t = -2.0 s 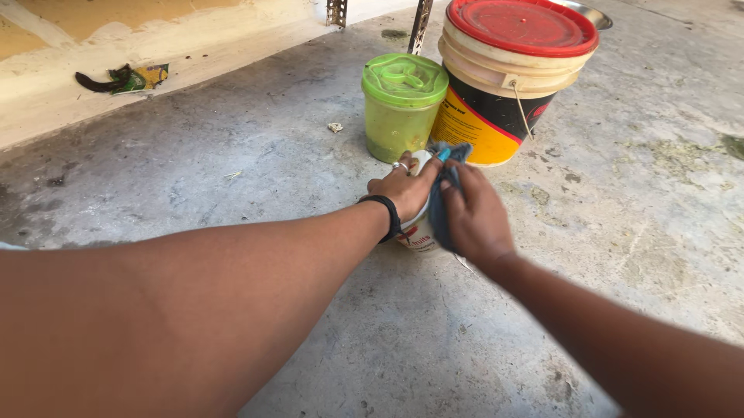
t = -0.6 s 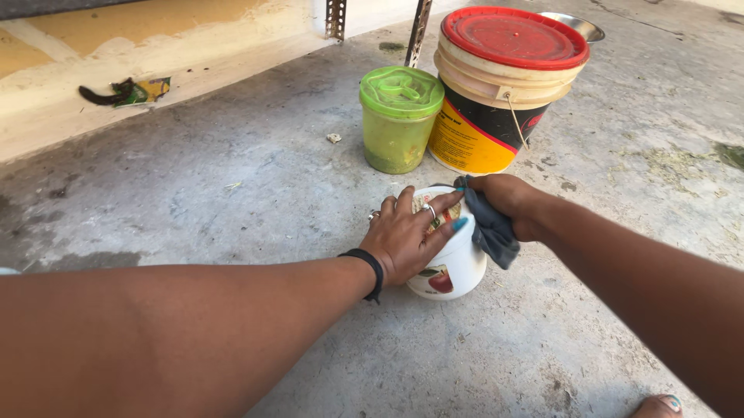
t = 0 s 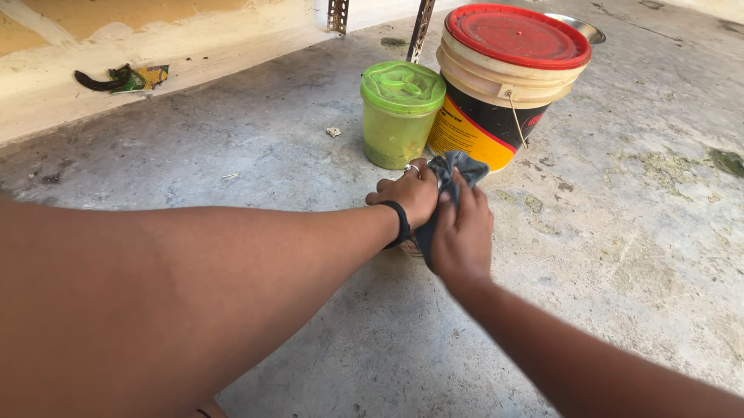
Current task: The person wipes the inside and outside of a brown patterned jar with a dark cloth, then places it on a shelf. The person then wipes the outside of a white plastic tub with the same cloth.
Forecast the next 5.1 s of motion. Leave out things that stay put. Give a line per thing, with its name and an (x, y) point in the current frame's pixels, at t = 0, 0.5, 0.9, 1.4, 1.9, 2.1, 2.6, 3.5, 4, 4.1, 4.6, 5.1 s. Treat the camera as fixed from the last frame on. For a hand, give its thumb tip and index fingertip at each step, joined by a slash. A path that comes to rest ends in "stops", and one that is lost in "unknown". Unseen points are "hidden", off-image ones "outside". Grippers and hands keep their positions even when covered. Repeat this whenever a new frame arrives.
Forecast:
white plastic tub: (421, 221) (443, 242) (416, 209) (432, 226) (425, 236) (421, 229) (412, 227) (392, 229) (387, 230) (387, 230) (401, 225) (411, 243)
dark blue-grey cloth: (446, 195) (489, 232) (435, 198) (466, 207) (472, 231) (462, 213) (451, 222) (421, 226) (433, 237) (427, 233) (424, 205) (462, 222)
left hand: (431, 172)/(421, 163) (464, 240)/(456, 189) (432, 165)/(406, 160) (445, 194)/(428, 172) (461, 207)/(441, 189) (461, 181)/(434, 197) (435, 180)/(422, 185) (431, 169)/(416, 190) (423, 182)/(398, 198) (424, 177)/(402, 188) (411, 155)/(391, 181) (419, 194)/(413, 198)
right hand: (447, 196)/(455, 176) (471, 185)/(459, 191) (432, 195)/(439, 173) (460, 164)/(452, 176) (480, 185)/(466, 196) (482, 172)/(467, 179) (457, 178)/(443, 193) (431, 189)/(434, 185) (438, 191)/(422, 207) (435, 186)/(423, 200) (429, 178)/(435, 170) (440, 178)/(429, 193)

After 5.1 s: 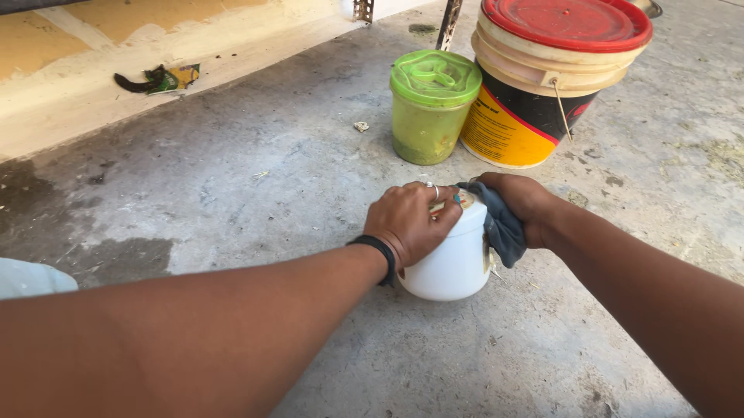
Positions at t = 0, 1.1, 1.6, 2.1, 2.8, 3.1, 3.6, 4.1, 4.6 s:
white plastic tub: (445, 246) (446, 238) (433, 223) (450, 234) (442, 222) (451, 228) (442, 222) (440, 246) (444, 248)
dark blue-grey cloth: (500, 223) (494, 236) (462, 194) (495, 220) (468, 206) (494, 213) (472, 214) (505, 236) (501, 244)
left hand: (455, 196)/(447, 198) (444, 182)/(434, 198) (451, 160)/(439, 172) (457, 179)/(450, 190) (456, 161)/(452, 172) (453, 174)/(447, 182) (453, 170)/(447, 174) (442, 202)/(471, 197) (499, 224)/(474, 231)
right hand: (475, 175)/(464, 192) (485, 187)/(473, 206) (458, 193)/(475, 172) (495, 171)/(483, 191) (479, 159)/(483, 162) (495, 167)/(482, 182) (480, 176)/(497, 169) (495, 191)/(478, 213) (508, 207)/(487, 212)

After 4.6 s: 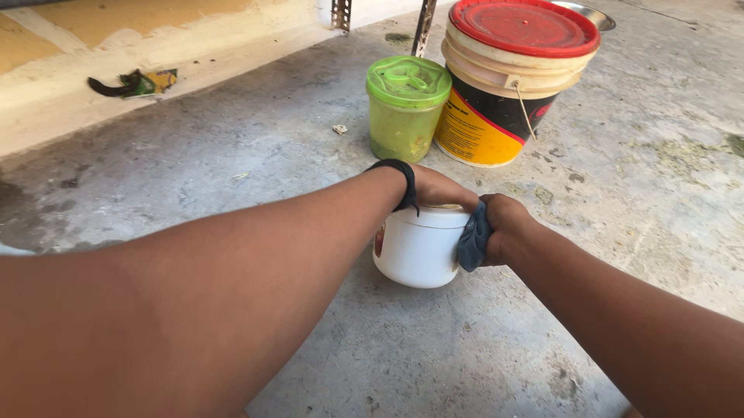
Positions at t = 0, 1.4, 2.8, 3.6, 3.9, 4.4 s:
white plastic tub: (421, 239) (503, 109) (445, 109) (475, 176) (448, 151) (432, 142)
dark blue-grey cloth: (474, 236) (541, 172) (488, 72) (522, 141) (475, 113) (453, 100)
left hand: (471, 214)/(449, 223) (497, 35)/(521, 69) (439, 36)/(453, 66) (483, 114)/(456, 121) (463, 86)/(459, 112) (446, 77)/(457, 122)
right hand: (480, 201)/(461, 206) (548, 120)/(496, 125) (491, 65)/(494, 52) (493, 91)/(493, 94) (481, 94)/(490, 90) (461, 105)/(464, 74)

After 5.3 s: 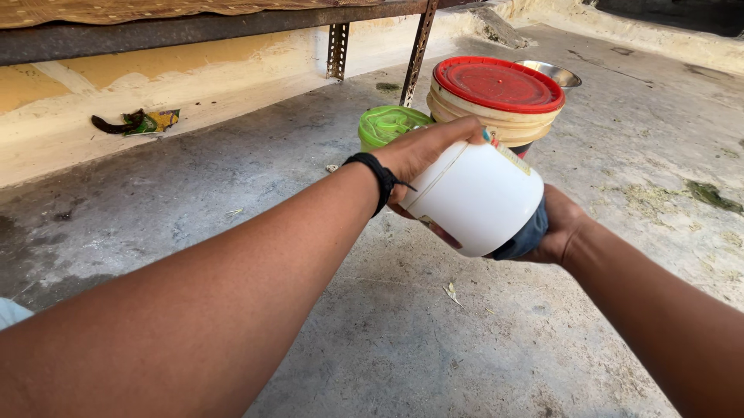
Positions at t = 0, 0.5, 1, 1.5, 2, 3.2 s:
white plastic tub: (474, 195) (452, 194) (412, 251) (405, 258) stops
dark blue-grey cloth: (523, 233) (474, 256) (492, 232) (448, 231) (417, 232) (401, 242)
left hand: (480, 133)/(488, 159) (461, 165)/(438, 130) (435, 279)/(449, 211) (423, 274)/(380, 197) (421, 275)/(382, 202) (412, 280)/(382, 216)
right hand: (506, 170)/(464, 182) (469, 217)/(428, 236) (494, 193)/(471, 211) (449, 191)/(458, 191) (407, 208)/(422, 202) (379, 233)/(381, 218)

